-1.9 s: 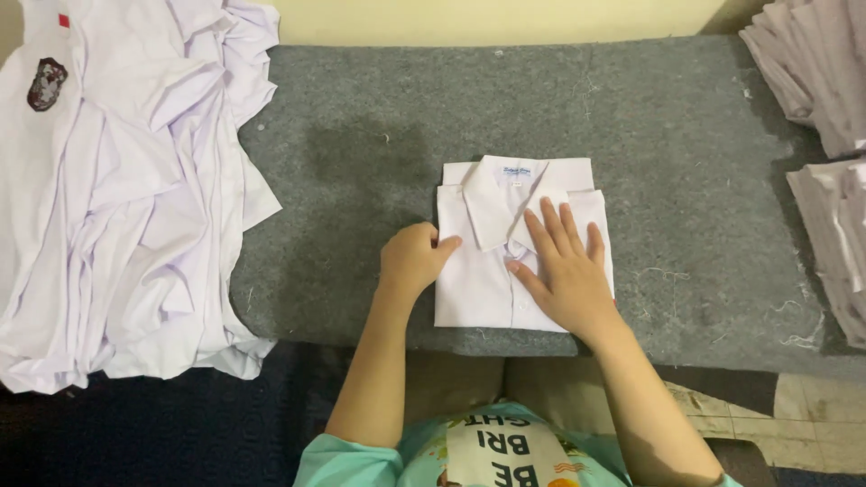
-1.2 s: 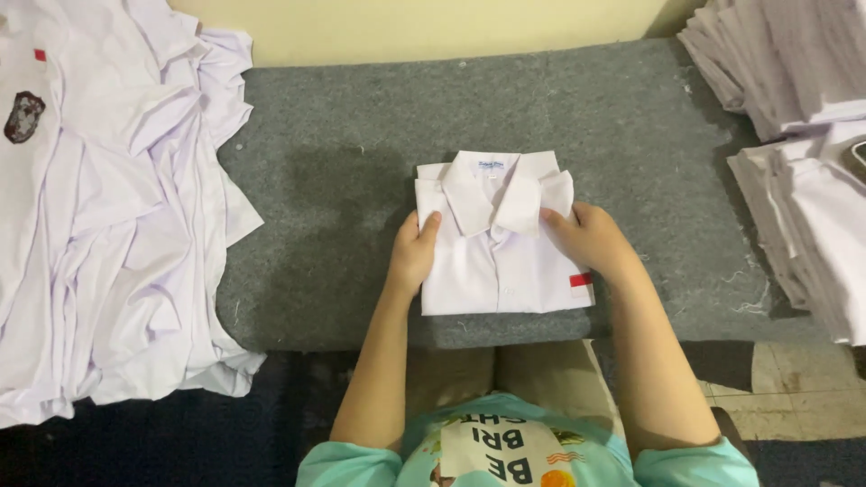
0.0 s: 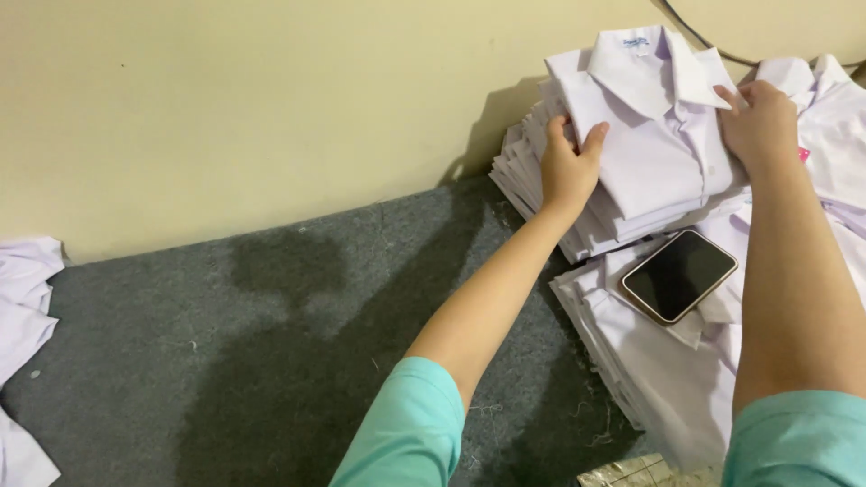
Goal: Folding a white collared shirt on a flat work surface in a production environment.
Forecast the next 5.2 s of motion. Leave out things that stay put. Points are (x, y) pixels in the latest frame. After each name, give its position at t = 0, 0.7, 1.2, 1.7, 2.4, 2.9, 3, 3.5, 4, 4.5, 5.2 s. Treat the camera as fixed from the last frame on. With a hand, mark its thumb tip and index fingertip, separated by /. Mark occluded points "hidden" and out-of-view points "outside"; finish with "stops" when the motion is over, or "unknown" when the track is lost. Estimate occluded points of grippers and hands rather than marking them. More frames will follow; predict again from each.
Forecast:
folded white collared shirt: (663, 129) (649, 126) (641, 131) (658, 141) hidden hidden hidden hidden hidden hidden hidden
white short-sleeved shirt with crest badge: outside outside outside outside outside outside outside outside (306, 373) (308, 384) (370, 436)
left hand: (603, 126)/(577, 121) (665, 231)/(648, 213) (651, 226)/(639, 201) (547, 305)/(550, 284) outside outside outside (101, 470)/(95, 458) (130, 428)/(73, 403) outside outside
right hand: (720, 89)/(736, 101) (609, 97)/(632, 68) (600, 103)/(624, 82) unknown

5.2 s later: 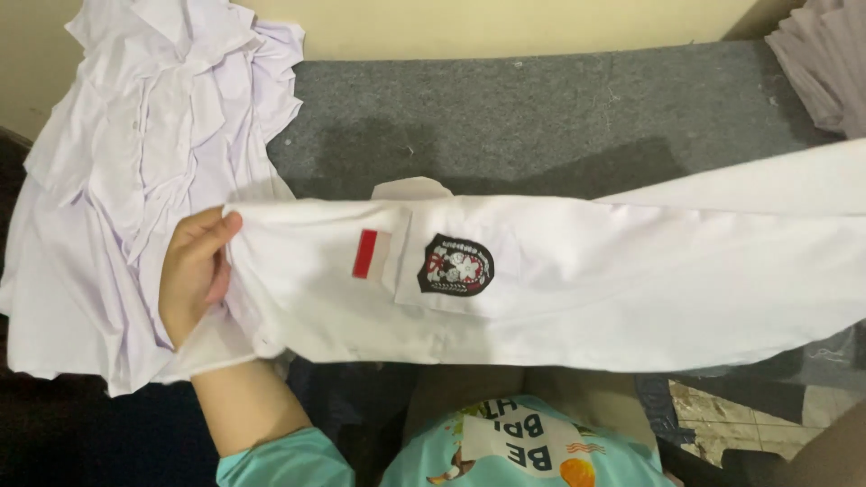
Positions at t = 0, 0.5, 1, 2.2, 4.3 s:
white short-sleeved shirt with crest badge: (541, 277) (523, 171) (516, 172) (510, 154) (514, 228)
left hand: (238, 218)/(251, 213) (229, 118)/(276, 122) (360, 262)/(377, 219) (401, 195)/(412, 213) (380, 284)/(376, 281)

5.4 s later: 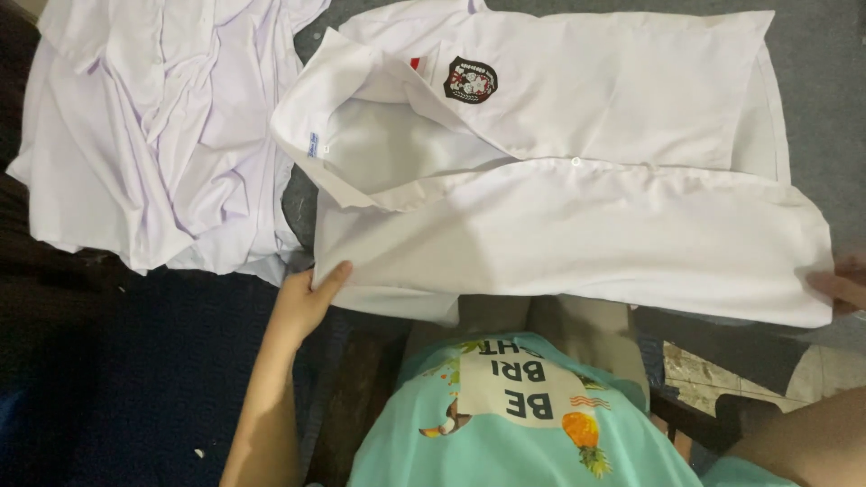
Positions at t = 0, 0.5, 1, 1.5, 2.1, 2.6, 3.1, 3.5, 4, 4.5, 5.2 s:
white short-sleeved shirt with crest badge: (555, 169) (553, 170) (545, 176) (539, 156) (540, 157) (538, 160) (536, 164) (537, 174) (548, 167) (550, 154) (568, 129)
left hand: (353, 261)/(346, 281) (320, 235)/(321, 232) (327, 213)/(275, 163) (330, 124)/(324, 111) (328, 210)/(319, 237) (320, 213)/(300, 247) (287, 135)/(262, 111) (391, 12)/(362, 30) (415, 24)/(401, 27) outside outside

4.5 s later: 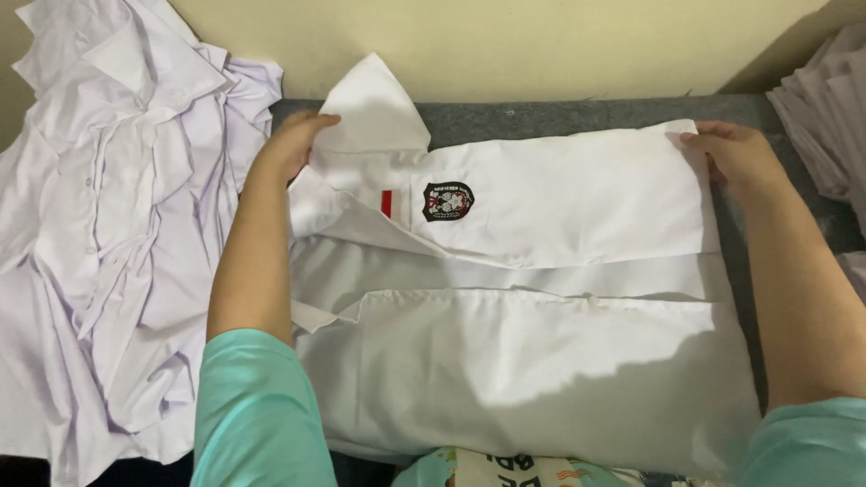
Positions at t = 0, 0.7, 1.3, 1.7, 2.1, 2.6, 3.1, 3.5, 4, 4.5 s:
white short-sleeved shirt with crest badge: (503, 277) (517, 248) (503, 251) (500, 254) (503, 247) (499, 254) (506, 245) (497, 241) (496, 245) (496, 254)
left hand: (340, 117)/(339, 118) (340, 46)/(331, 28) (302, 297)/(294, 250) (321, 225)/(300, 244) (314, 215)/(295, 231) (379, 238)/(377, 228) (493, 282)/(477, 242) (377, 270)/(352, 237) (301, 259)/(276, 266) (294, 309)/(283, 319)
right hand: (684, 139)/(687, 132) (739, 89)/(741, 76) (726, 287)/(737, 288) (733, 258)/(733, 261) (745, 253)/(742, 252) (701, 241)/(704, 234) (495, 233)/(499, 230) (795, 184)/(787, 192) (716, 277)/(739, 284) (753, 334)/(762, 339)

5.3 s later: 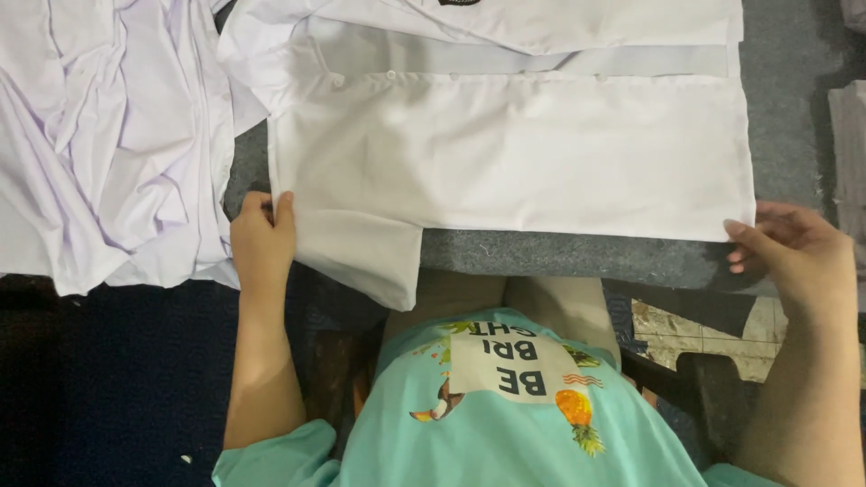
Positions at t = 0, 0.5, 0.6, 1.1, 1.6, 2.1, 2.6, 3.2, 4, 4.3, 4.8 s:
left hand: (285, 195)/(275, 204) (381, 173)/(357, 149) (380, 176)/(354, 154) (388, 161)/(362, 129) (391, 134)/(374, 104) (447, 141)/(413, 86) (376, 127)/(359, 91) (270, 88)/(260, 114) (275, 124)/(268, 152) (273, 130)/(272, 152) (287, 199)/(289, 205)
right hand: (728, 227)/(750, 210) (580, 241)/(578, 235) (585, 245)/(583, 241) (556, 229)/(556, 206) (581, 159)/(598, 120) (652, 126)/(715, 73) (642, 121)/(662, 86) (747, 98)/(748, 124) (737, 160)/(765, 209) (763, 168)/(784, 207) (763, 227)/(756, 248)

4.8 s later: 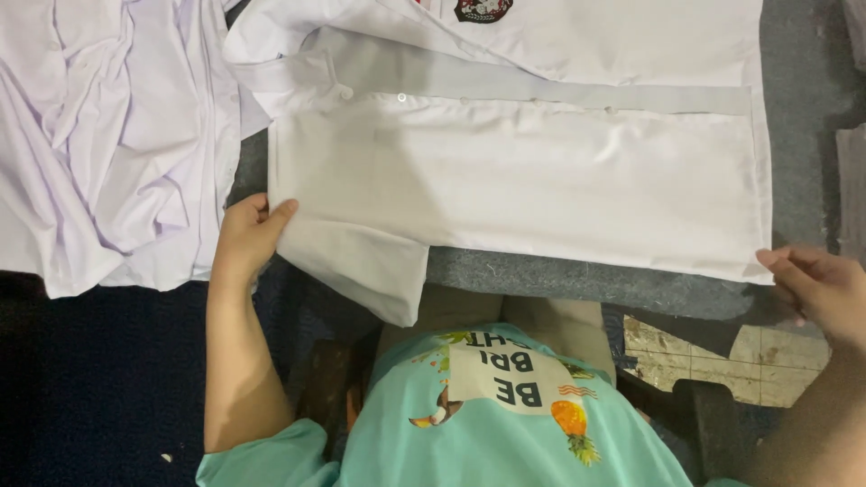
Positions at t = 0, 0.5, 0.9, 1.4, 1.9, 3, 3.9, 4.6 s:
left hand: (292, 202)/(293, 208) (297, 229)/(298, 233) (347, 317)/(348, 305) (317, 302)/(310, 305) (522, 206)/(511, 160) (521, 202)/(527, 151) (500, 190)/(478, 144) (313, 133)/(294, 97)
right hand: (766, 255)/(757, 276) (743, 264)/(758, 305) (738, 277)/(742, 300) (783, 282)/(772, 307) (523, 218)/(548, 172) (528, 199)/(535, 144) (631, 157)/(677, 116) (656, 190)/(686, 157)

